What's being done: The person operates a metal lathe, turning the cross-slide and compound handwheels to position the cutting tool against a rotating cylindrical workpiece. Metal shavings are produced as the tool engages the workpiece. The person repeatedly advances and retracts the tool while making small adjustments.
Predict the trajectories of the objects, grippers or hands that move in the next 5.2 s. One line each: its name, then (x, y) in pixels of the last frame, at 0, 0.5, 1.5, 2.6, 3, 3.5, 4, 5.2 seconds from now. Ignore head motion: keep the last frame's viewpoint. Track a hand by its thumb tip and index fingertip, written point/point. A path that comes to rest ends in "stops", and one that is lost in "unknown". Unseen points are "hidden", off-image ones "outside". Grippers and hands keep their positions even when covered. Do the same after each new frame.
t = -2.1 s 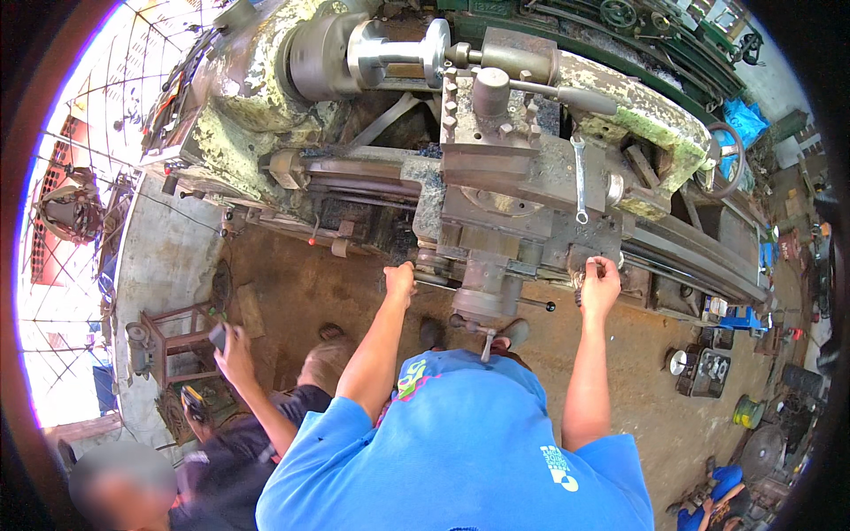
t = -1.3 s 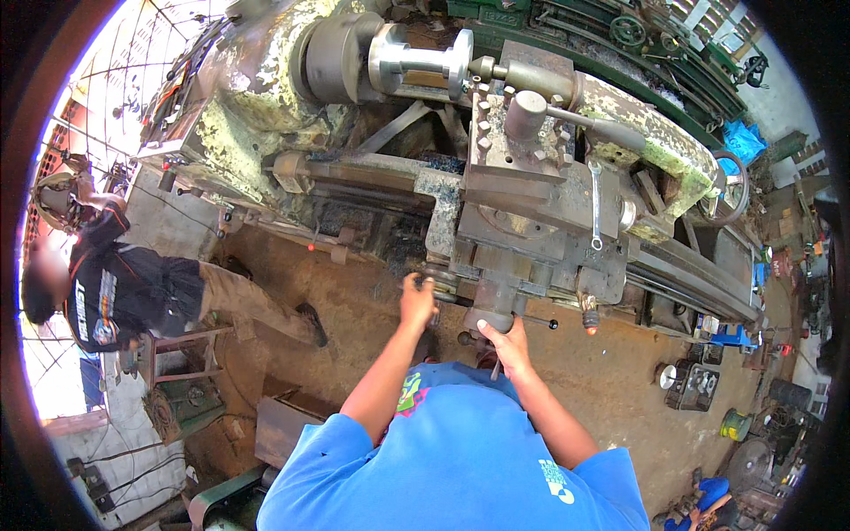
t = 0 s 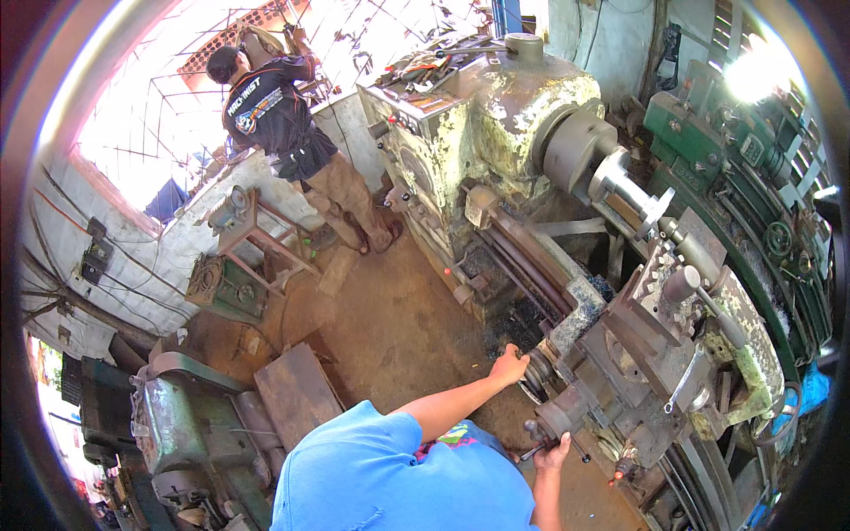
left hand: (528, 357)/(515, 353) (532, 364)/(495, 348) (521, 355)/(492, 343) (528, 361)/(495, 348) (527, 360)/(495, 345) (523, 358)/(493, 344) (518, 356)/(503, 350) (517, 354)/(500, 346)
right hand: (567, 433)/(554, 417) (574, 449)/(565, 448) (580, 448)/(575, 447) (641, 444)/(644, 447) (640, 437)/(641, 443) stops

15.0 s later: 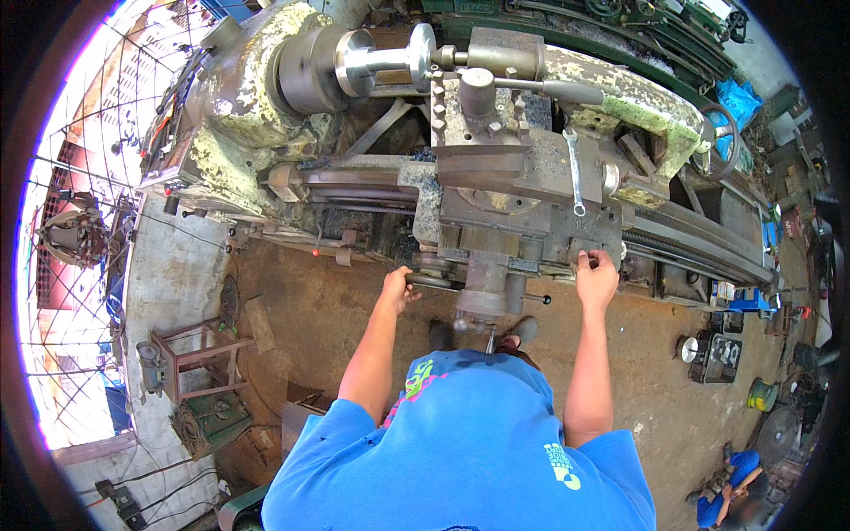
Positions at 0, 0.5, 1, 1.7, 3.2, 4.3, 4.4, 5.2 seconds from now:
right hand: (584, 253)/(590, 254) (608, 258)/(605, 259) (551, 297)/(543, 302) (554, 296)/(546, 299) (582, 252)/(586, 254) (583, 254)/(588, 254) (583, 254)/(588, 254) (483, 302)/(518, 282)

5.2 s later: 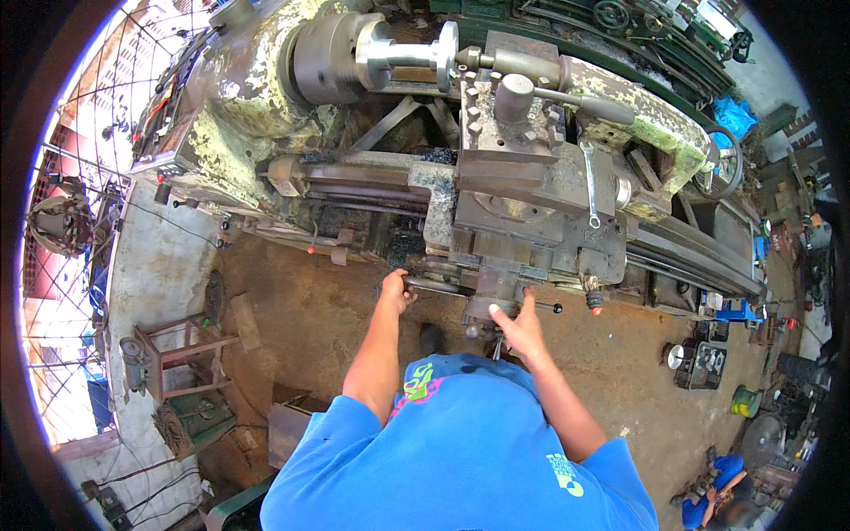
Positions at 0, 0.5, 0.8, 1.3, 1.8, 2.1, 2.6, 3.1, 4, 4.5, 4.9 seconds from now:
left hand: (404, 270)/(408, 275) (338, 315)/(336, 301) (383, 268)/(382, 274) (417, 273)/(418, 279) (419, 272)/(397, 277) (434, 275)/(396, 287) (431, 276)/(395, 284) (427, 278)/(387, 281) (426, 273)/(384, 281) (427, 274)/(387, 279) (436, 274)/(395, 280)
right hand: (491, 308)/(524, 289) (479, 312)/(523, 292) (478, 313)/(524, 292) (488, 313)/(508, 295) (500, 318)/(501, 298) (513, 314)/(492, 306) (555, 305)/(549, 310) (543, 304)/(538, 310) (584, 258)/(589, 266) stops

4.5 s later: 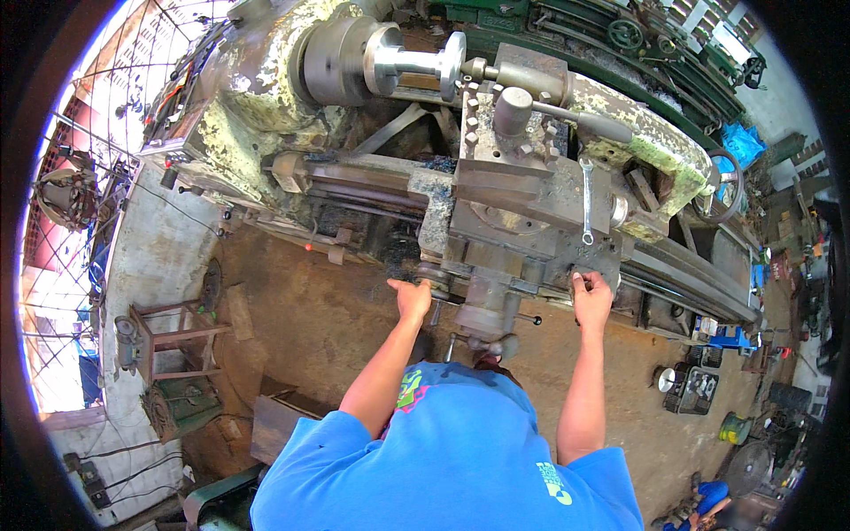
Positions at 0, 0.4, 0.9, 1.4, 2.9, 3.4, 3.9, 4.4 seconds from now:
left hand: (421, 280)/(381, 281) (428, 280)/(388, 283) (425, 281)/(385, 282) (425, 280)/(387, 282) (418, 280)/(390, 282) (416, 277)/(400, 281) stops

